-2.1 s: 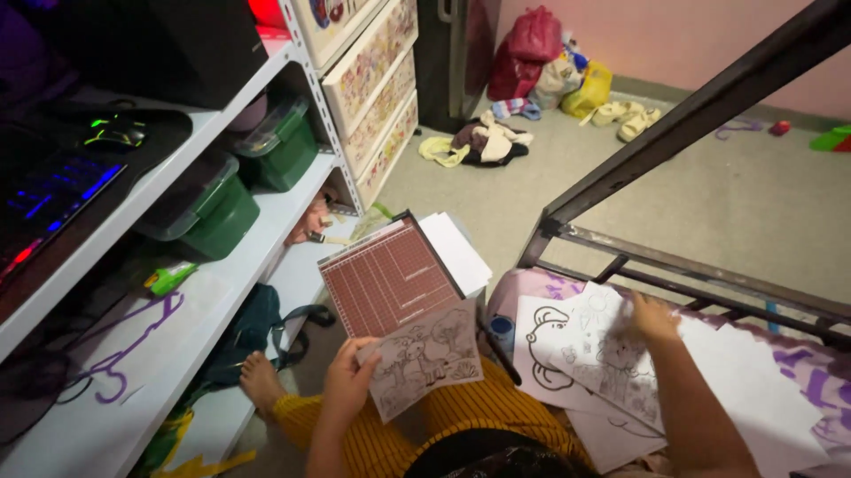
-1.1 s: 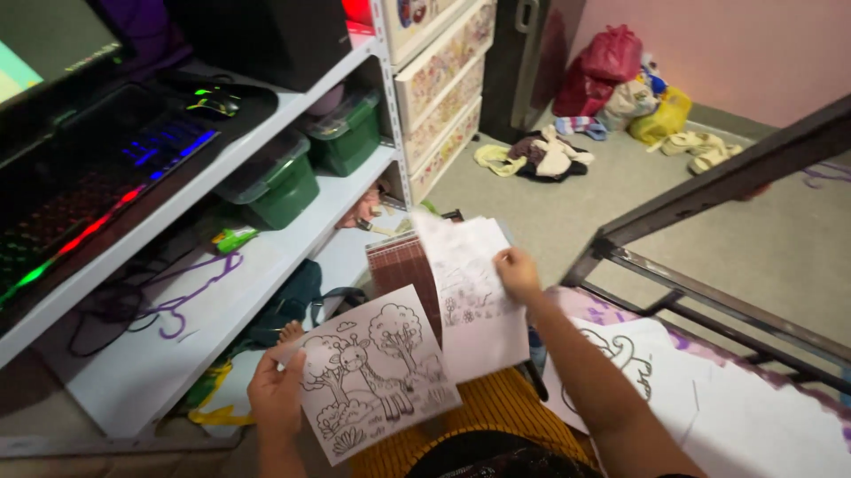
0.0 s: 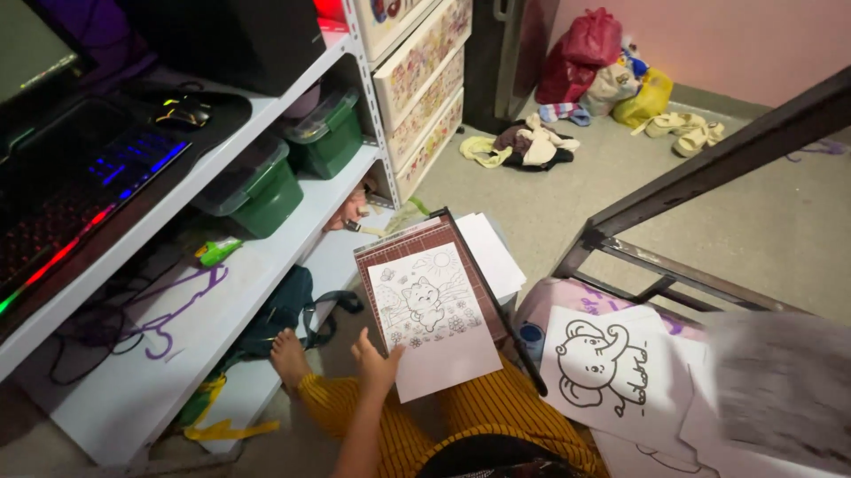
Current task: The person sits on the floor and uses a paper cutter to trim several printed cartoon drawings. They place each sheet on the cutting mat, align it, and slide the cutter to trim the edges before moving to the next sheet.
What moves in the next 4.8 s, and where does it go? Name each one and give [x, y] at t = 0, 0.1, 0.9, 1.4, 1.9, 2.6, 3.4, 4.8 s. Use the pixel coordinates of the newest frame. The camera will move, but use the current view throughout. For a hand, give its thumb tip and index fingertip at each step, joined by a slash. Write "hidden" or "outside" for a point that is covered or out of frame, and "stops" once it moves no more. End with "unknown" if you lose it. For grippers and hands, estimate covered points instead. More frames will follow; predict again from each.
cat drawing sheet: [432, 319] [431, 318] [434, 319] [439, 328] [440, 324] [439, 326] [446, 281] [444, 267]
brown guillotine paper cutter: [432, 295] [432, 295] [432, 295] [432, 295] [419, 287] [413, 289] [430, 294] [430, 294]
left hand: [402, 342]/[366, 329] [399, 349]/[365, 340] [430, 384]/[407, 366] [382, 349]/[346, 342] [402, 364]/[375, 358] [402, 362]/[362, 350] [429, 339]/[401, 313] [421, 320]/[396, 292]

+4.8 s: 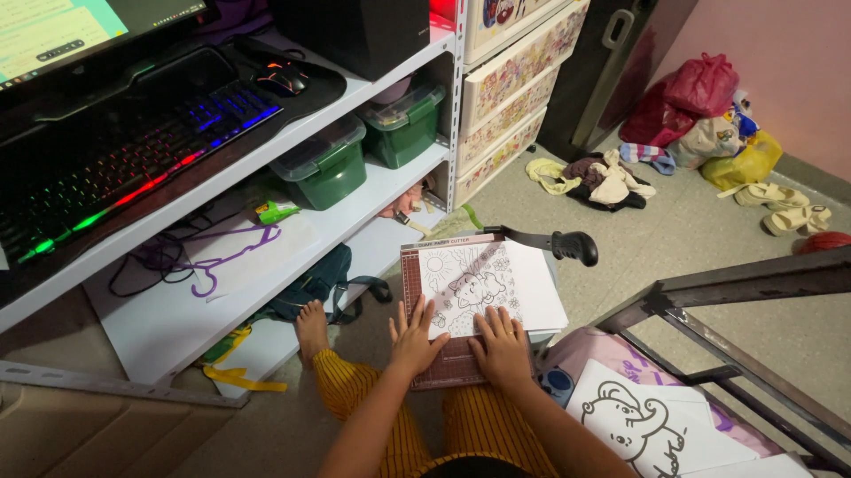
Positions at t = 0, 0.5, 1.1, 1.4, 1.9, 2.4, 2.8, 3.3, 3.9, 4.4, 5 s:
left hand: [450, 335]/[432, 300] [453, 335]/[432, 301] [468, 340]/[442, 303] [478, 351]/[457, 313] [477, 351]/[456, 312] [471, 317]/[458, 280] [469, 315]/[455, 276] [469, 314]/[453, 274] [470, 318]/[457, 279] [470, 320]/[467, 274] [469, 316]/[466, 269]
right hand: [468, 339]/[474, 314] [468, 338]/[476, 312] [468, 337]/[475, 311] [468, 338]/[475, 311] [469, 337]/[475, 311] [470, 337]/[477, 311] [470, 337]/[477, 311] [471, 336]/[477, 311] [471, 336]/[477, 310] [572, 268]/[591, 216] [553, 404]/[561, 374]

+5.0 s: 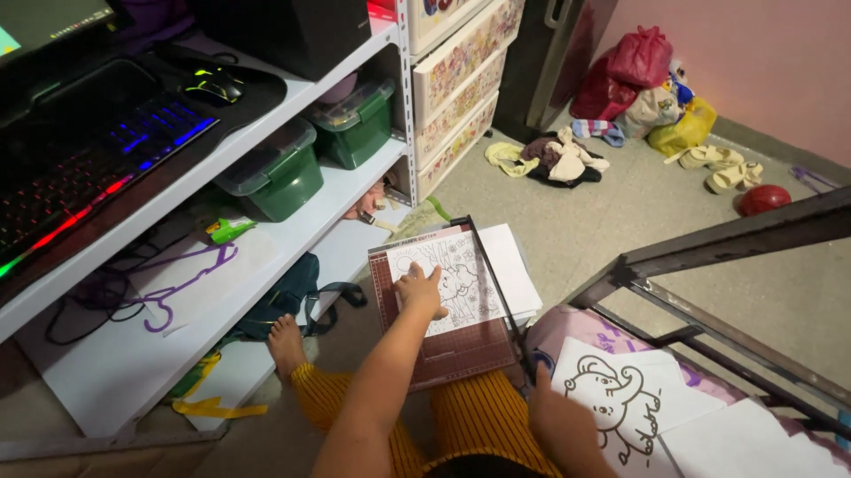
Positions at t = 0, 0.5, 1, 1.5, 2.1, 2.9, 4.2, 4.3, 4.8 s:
cat drawing sheet: [447, 283] [444, 285] [443, 287] [435, 284] [525, 311] hidden hidden hidden hidden
elephant drawing sheet: [620, 402] [620, 402] [620, 402] [620, 402] [620, 402] [620, 402] [617, 351] [587, 349] [429, 332]
left hand: [446, 312]/[437, 266] [429, 324]/[390, 272] [425, 352]/[393, 309] [427, 346]/[394, 303] [438, 354]/[392, 309] [449, 376]/[423, 329] [527, 353]/[507, 310] [500, 324]/[495, 309] [369, 351]/[367, 352]
right hand: [538, 391]/[542, 360] [532, 402]/[538, 376] [474, 356]/[484, 321] [462, 344]/[469, 305] [604, 327]/[597, 316] [656, 407]/[672, 378] [629, 298]/[626, 292] [598, 284]/[594, 281] [509, 381]/[515, 384]

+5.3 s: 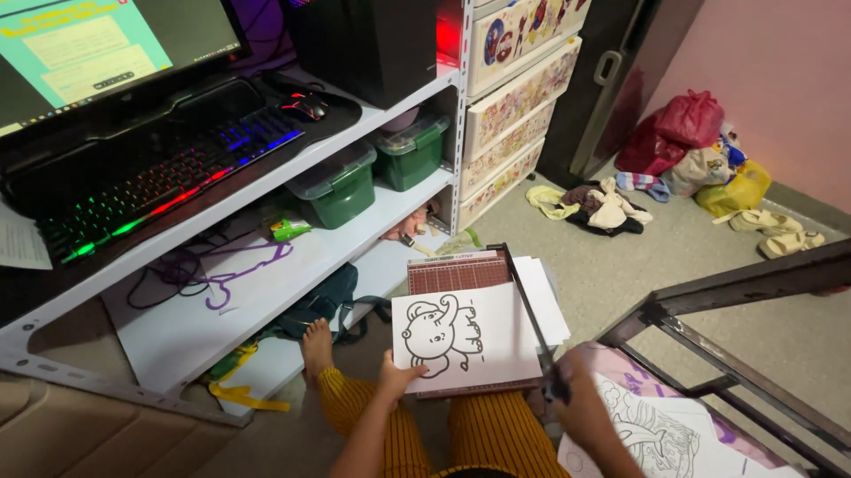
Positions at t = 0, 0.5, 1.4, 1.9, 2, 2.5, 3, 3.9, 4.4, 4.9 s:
elephant drawing sheet: [465, 337] [476, 335] [492, 299] stops
left hand: [427, 367]/[399, 348] [438, 359]/[404, 337] [470, 335]/[446, 304] [472, 333]/[446, 301] [472, 334]/[446, 302] [472, 332]/[446, 301] [473, 333]/[446, 301] [481, 345]/[456, 309] stops
right hand: [552, 397]/[562, 360] [550, 331]/[571, 308] [521, 326]/[535, 316] [487, 346]/[496, 322] stops

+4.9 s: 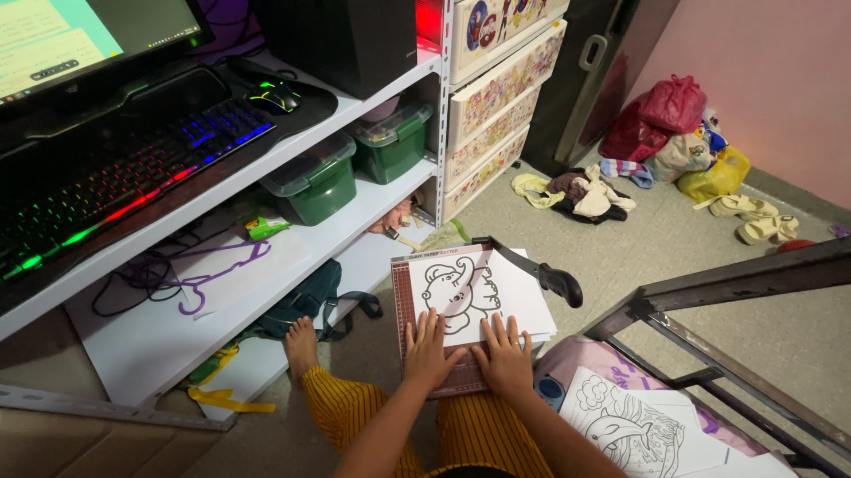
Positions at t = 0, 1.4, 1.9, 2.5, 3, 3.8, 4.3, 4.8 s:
elephant drawing sheet: [477, 297] [480, 300] [474, 297] [461, 293] [463, 293] [448, 343] outside outside
left hand: [467, 348]/[443, 310] [459, 327]/[452, 296] [456, 325]/[457, 292] [448, 319]/[470, 288] [454, 321]/[465, 287] [412, 381]/[406, 354] [474, 388]/[474, 360] [468, 384]/[467, 362]
right hand: [471, 346]/[483, 318] [560, 258]/[570, 244] [543, 298]/[546, 289] [536, 408]/[542, 380] [531, 429]/[544, 392] [511, 359]/[501, 355] outside outside

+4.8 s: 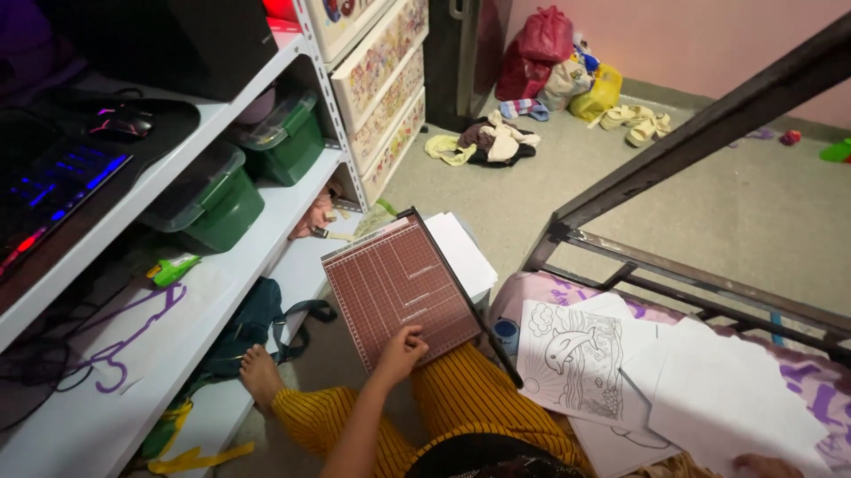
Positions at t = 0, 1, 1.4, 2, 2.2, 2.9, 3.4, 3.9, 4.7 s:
dolphin drawing sheet: [577, 358] [566, 362] [564, 353] [475, 309] [401, 301] [373, 308] [393, 306] [405, 277] [398, 269]
left hand: [427, 349]/[422, 329] [423, 353]/[417, 334] [451, 342]/[440, 321] [422, 296]/[416, 290] [349, 318]/[348, 323] [379, 355]/[357, 341] [387, 351]/[343, 333] [402, 320]/[365, 295] [396, 307]/[359, 284]
right hand: [772, 439]/[778, 412] [533, 342]/[532, 301] [557, 299]/[558, 293] [531, 248]/[533, 245] [501, 321]/[510, 319] [495, 303]/[495, 264] [460, 282]/[475, 248] [474, 287]/[497, 270] [460, 280]/[491, 271]

